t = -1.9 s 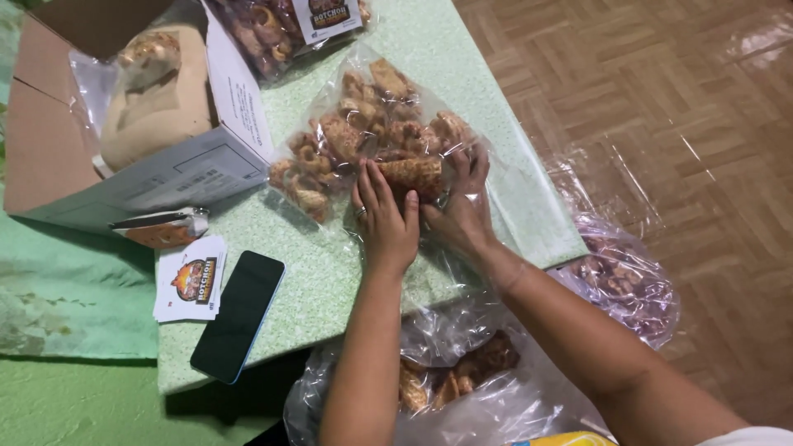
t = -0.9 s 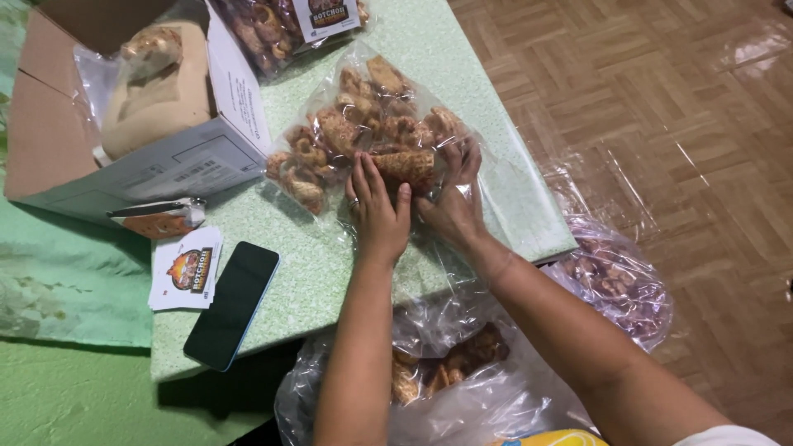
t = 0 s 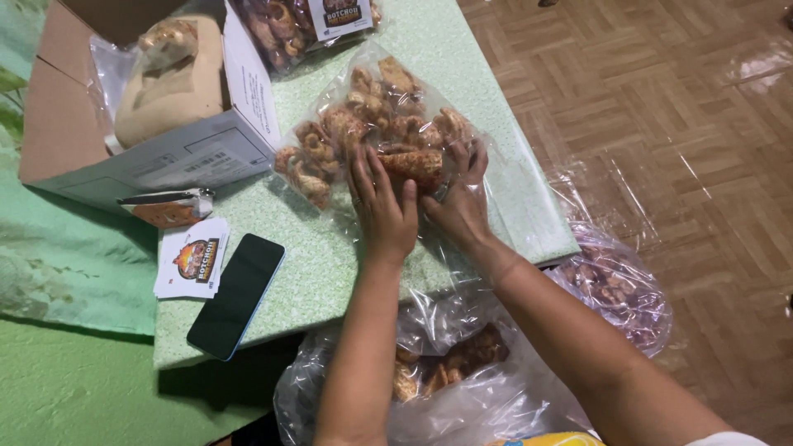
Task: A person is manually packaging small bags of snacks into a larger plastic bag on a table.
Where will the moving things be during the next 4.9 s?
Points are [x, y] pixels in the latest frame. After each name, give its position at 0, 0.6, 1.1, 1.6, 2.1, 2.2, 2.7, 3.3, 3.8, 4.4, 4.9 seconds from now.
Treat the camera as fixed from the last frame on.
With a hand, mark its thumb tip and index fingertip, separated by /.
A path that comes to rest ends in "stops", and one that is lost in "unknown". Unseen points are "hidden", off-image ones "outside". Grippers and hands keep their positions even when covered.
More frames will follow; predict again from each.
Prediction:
left hand: [417, 184]/[375, 148] [453, 244]/[420, 200] [437, 200]/[411, 158] stops

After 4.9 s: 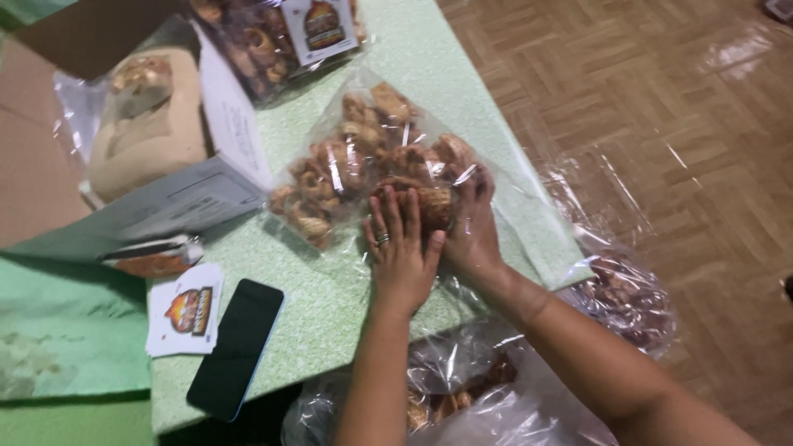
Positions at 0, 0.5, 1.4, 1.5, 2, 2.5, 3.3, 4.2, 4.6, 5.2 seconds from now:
clear plastic bag of pork rinds: [392, 178] [386, 178] [388, 176] [389, 177] [390, 175] [389, 176] [397, 197] [405, 213] stops
right hand: [434, 225]/[454, 171] [431, 237]/[449, 172] [431, 238]/[451, 171] [428, 236]/[452, 171] [432, 238]/[455, 172] [424, 235]/[461, 161] [420, 228]/[460, 178] [416, 225]/[450, 179] [413, 233]/[445, 176] [419, 232]/[457, 175]

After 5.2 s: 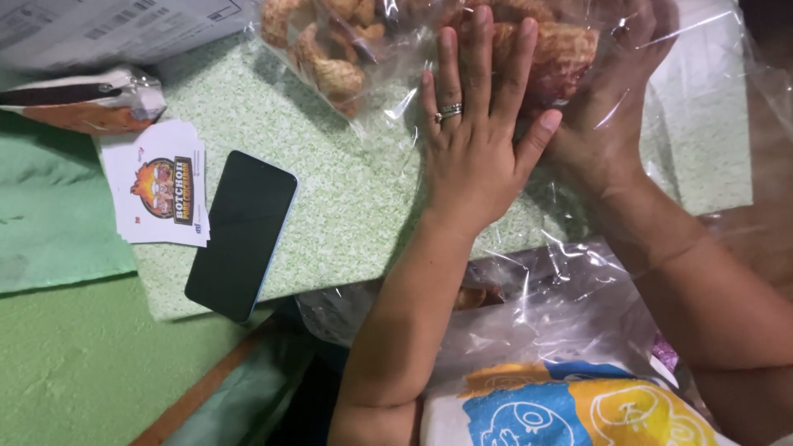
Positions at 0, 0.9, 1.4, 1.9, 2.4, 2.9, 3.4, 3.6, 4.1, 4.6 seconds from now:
clear plastic bag of pork rinds: [498, 57] [507, 21] [498, 36] [511, 17] [511, 12] [509, 10] outside outside outside outside
left hand: [560, 116]/[527, 36] [590, 55]/outside [539, 169]/[507, 112] [566, 96]/[512, 7] [569, 93]/[512, 4] [569, 92]/[516, 2] [569, 91]/outside [571, 91]/outside [577, 100]/outside [571, 94]/outside
right hand: [524, 106]/outside [556, 64]/outside [524, 96]/outside [532, 81]/outside [531, 68]/outside [533, 72]/outside [531, 73]/outside [533, 73]/outside [545, 122]/outside [546, 144]/[595, 37]

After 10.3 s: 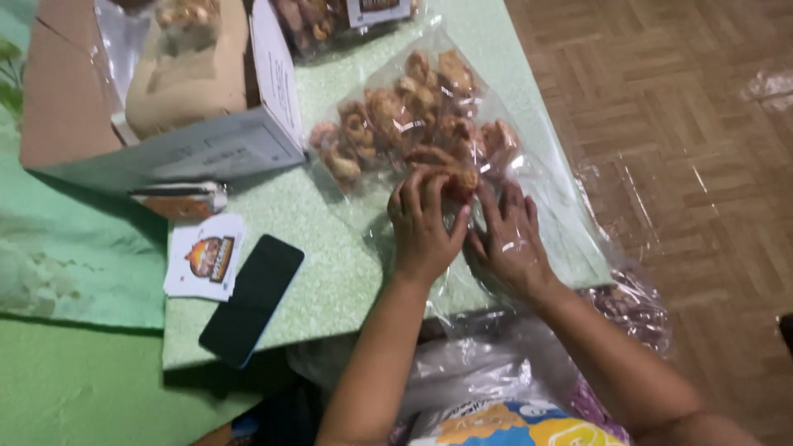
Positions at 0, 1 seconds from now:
left hand: [469, 216]/[444, 178] [454, 215]/[439, 196]
right hand: [465, 242]/[480, 187] [482, 197]/[507, 156]

